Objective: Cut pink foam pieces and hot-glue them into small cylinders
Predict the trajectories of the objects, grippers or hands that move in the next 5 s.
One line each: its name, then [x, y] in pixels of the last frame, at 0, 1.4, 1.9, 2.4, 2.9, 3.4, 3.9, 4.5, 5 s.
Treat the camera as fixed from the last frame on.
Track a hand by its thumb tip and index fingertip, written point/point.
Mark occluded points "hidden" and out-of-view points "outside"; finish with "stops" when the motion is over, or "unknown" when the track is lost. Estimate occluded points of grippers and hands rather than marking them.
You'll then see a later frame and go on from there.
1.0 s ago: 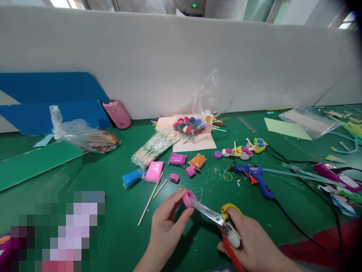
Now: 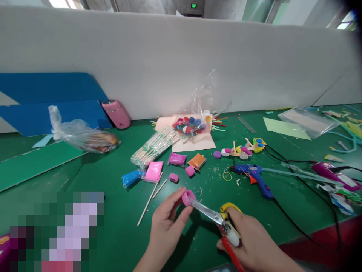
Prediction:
scissors with red and yellow handles: [225, 226] [225, 226] [224, 227] [231, 206] [225, 209] [225, 208] [232, 195] [227, 186] [227, 186]
small pink cap-shaped cylinder: [188, 198] [189, 199] [188, 200] [192, 202] [189, 202] [188, 206] [180, 200] [173, 193] [166, 192]
left hand: [188, 209]/[186, 191] [193, 207]/[189, 194] [192, 209]/[189, 194] [193, 211]/[192, 196] [188, 208]/[188, 197] [185, 214]/[190, 202] [183, 205]/[181, 195] [178, 197]/[174, 188] [170, 197]/[165, 187]
right hand: [222, 242]/[226, 226] [224, 242]/[228, 227] [222, 240]/[226, 227] [222, 215]/[229, 215] [219, 222]/[227, 219] [219, 220]/[225, 214] [238, 211]/[239, 194] [211, 194]/[208, 181] [174, 181]/[169, 170]

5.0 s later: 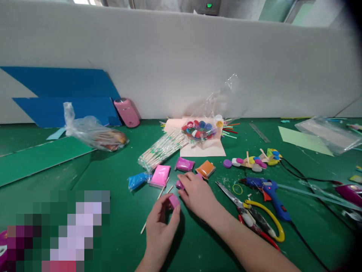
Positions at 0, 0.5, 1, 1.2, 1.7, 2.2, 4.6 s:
scissors with red and yellow handles: [243, 209] [243, 209] [243, 209] [243, 209] [251, 213] [246, 211] [236, 241]
small pink cap-shaped cylinder: [174, 202] [184, 209] [186, 210] hidden hidden hidden hidden
small pink cap-shaped cylinder: [179, 184] [201, 193] [204, 206] [206, 214] [203, 212] [186, 201] [196, 196]
left hand: [178, 207]/[173, 196] [185, 214]/[186, 201] [196, 211]/[197, 201] [203, 210]/[210, 209] [206, 210]/[207, 208] [188, 199]/[190, 198] [200, 200]/[199, 193]
right hand: [182, 189]/[178, 177] [206, 191]/[196, 184] [207, 201]/[203, 198] [208, 207]/[204, 204] [239, 204]/[232, 197] [266, 232]/[257, 210] outside/[232, 245]

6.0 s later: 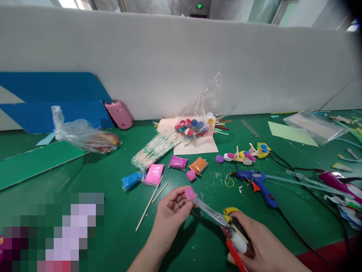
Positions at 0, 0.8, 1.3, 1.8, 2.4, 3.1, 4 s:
scissors with red and yellow handles: [229, 230] [233, 232] [230, 234] [228, 237] [228, 235] [231, 240] [231, 241]
small pink cap-shaped cylinder: [191, 194] [190, 197] [193, 198] [197, 205] [195, 198] [198, 202] [188, 202]
left hand: [194, 202]/[192, 190] [194, 202]/[194, 192] [198, 205]/[199, 195] [200, 207]/[204, 210] [200, 205]/[199, 197] [204, 209]/[203, 202] [193, 206]/[193, 200]
right hand: [231, 251]/[229, 230] [235, 256]/[238, 244] [229, 250]/[235, 247] [230, 249]/[232, 248] [225, 241]/[225, 250] [229, 262]/[234, 259] [228, 267]/[231, 259]

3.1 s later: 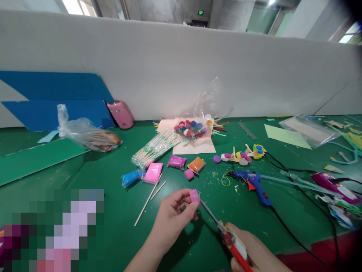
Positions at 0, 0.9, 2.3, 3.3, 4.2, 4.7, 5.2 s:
small pink cap-shaped cylinder: [195, 196] [185, 197] [183, 198] [183, 197] [184, 195] [185, 196] [186, 196]
left hand: [200, 203]/[199, 197] [190, 200]/[190, 195] [187, 206]/[182, 193] [188, 202]/[185, 192] [188, 203]/[185, 189] [187, 206]/[185, 188] [186, 207]/[185, 190]
right hand: [223, 252]/[228, 252] [222, 258]/[225, 252] [220, 252]/[226, 237] [220, 249]/[224, 230] [220, 252]/[223, 236] [220, 253]/[224, 240] [222, 258]/[223, 243]

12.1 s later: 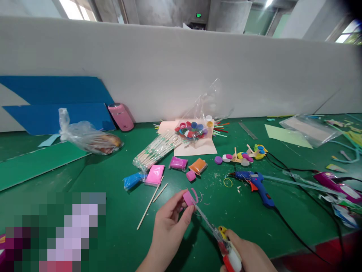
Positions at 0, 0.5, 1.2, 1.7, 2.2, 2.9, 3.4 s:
right hand: [218, 263]/[221, 251] [221, 264]/[221, 250] [221, 263]/[224, 255] [222, 264]/[223, 253] [228, 268]/[226, 250] [225, 264]/[222, 246] [222, 261]/[221, 246]

